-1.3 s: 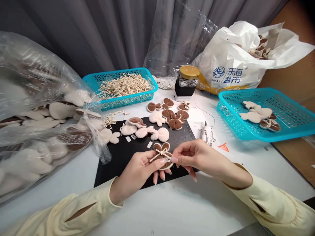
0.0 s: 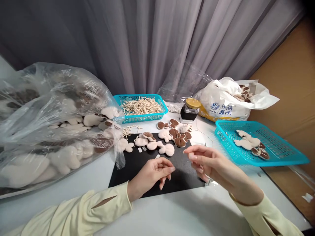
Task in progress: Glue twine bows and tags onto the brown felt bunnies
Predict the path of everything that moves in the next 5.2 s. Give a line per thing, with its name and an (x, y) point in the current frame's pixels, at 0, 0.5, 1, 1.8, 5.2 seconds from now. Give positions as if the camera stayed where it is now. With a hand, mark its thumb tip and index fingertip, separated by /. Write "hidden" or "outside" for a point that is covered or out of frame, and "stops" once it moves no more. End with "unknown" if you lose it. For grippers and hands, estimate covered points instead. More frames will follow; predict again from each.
brown felt bunny: (167, 149) (167, 149) (167, 149) (167, 149) (174, 168)
left hand: (176, 168)/(175, 170) (178, 171)/(177, 174) (178, 171)/(177, 176) (175, 167)/(173, 177) (178, 172)/(177, 178)
right hand: (191, 157)/(186, 154) (183, 139)/(182, 140) (184, 133)/(185, 135) (208, 122)/(207, 132) unknown

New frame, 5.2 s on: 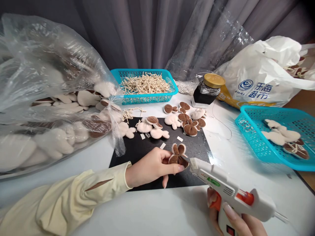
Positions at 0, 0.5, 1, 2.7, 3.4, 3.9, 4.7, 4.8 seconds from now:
brown felt bunny: (178, 158) (178, 159) (176, 159) (175, 195) (176, 166) (177, 167) stops
cream twine bow: hidden hidden hidden hidden (191, 154) (177, 163) stops
left hand: (185, 168)/(183, 173) (184, 168)/(178, 175) (177, 173)/(176, 179) (172, 220)/(176, 211) (181, 180)/(176, 179) (184, 179)/(180, 181) (186, 181)/(179, 186) (185, 177)/(176, 185)

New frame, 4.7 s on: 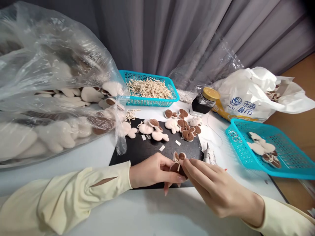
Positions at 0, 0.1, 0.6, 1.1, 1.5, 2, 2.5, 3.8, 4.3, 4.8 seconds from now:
brown felt bunny: (179, 168) (180, 168) (182, 169) (181, 171) (177, 170) (182, 167) (187, 167) (187, 163) (193, 163) (193, 165)
cream twine bow: (179, 163) (180, 163) (182, 164) (183, 165) (180, 165) (182, 161) (190, 164) (188, 158) (195, 159) (195, 160)
left hand: (187, 179)/(179, 184) (186, 175)/(177, 183) (183, 166)/(174, 179) (181, 168)/(171, 181) (180, 163)/(167, 177) (185, 171)/(181, 180) (185, 168)/(186, 163) (186, 166)/(190, 159) (184, 162)/(191, 149) (188, 178)/(177, 177)
right hand: (197, 180)/(180, 166) (198, 180)/(181, 167) (198, 172)/(187, 168) (208, 192)/(189, 176) (197, 189)/(183, 176) (203, 181)/(188, 172) (238, 176)/(231, 169) (198, 177)/(194, 181) (202, 172)/(198, 181) (204, 175)/(200, 184)

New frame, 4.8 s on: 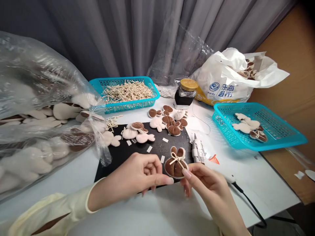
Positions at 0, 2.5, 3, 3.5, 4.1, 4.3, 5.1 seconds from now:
brown felt bunny: (176, 164) (165, 156) (165, 156) (163, 154) (167, 166) (169, 174) (169, 182)
white hot glue gun: (203, 160) hidden hidden (242, 177) (207, 156) stops
cream twine bow: (177, 159) (166, 154) (165, 153) (161, 150) (167, 163) (168, 171) (169, 179)
left hand: (171, 179)/(161, 180) (169, 164)/(171, 169) (168, 162)/(171, 167) (165, 163)/(168, 168) (169, 175)/(173, 179) (168, 186)/(175, 188) (168, 195)/(175, 195)

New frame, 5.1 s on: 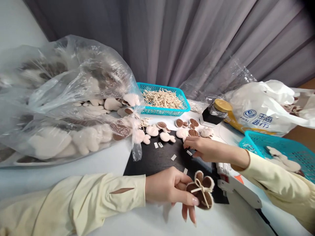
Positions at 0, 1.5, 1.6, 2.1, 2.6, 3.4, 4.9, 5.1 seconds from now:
brown felt bunny: (201, 191) (191, 159) (191, 159) (192, 159) (192, 158) (194, 165) stops
cream twine bow: (202, 188) (190, 154) (190, 153) (190, 155) (190, 153) (194, 162) (194, 165) (195, 165)
small white tag: (190, 153) hidden hidden hidden (201, 174) (198, 175) stops
left hand: (203, 204)/(205, 206) (192, 165)/(201, 166) (192, 165)/(202, 164) (194, 166)/(203, 167) (194, 163)/(199, 171) (200, 174)/(204, 177) (200, 179)/(201, 180) (201, 183)/(201, 181)
right hand: (196, 154)/(187, 152) (206, 175)/(200, 169) (206, 176)/(201, 168) (205, 176)/(196, 172) (214, 176)/(209, 183) (208, 175)/(208, 183) (208, 177)/(207, 182) (207, 177)/(206, 182)

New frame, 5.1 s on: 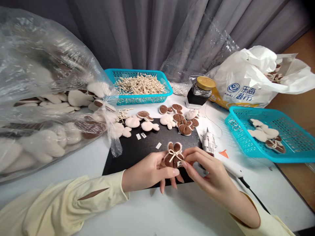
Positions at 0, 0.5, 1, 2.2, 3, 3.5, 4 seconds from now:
left hand: (182, 172)/(183, 168) (182, 166)/(182, 173) (181, 165)/(180, 171) (181, 167)/(180, 179) (180, 163)/(180, 164) stops
right hand: (187, 164)/(186, 170) (185, 165)/(184, 170) (187, 163)/(185, 163) (184, 167)/(185, 159) (184, 165)/(187, 163) (187, 165)/(188, 159) (187, 163)/(189, 159)

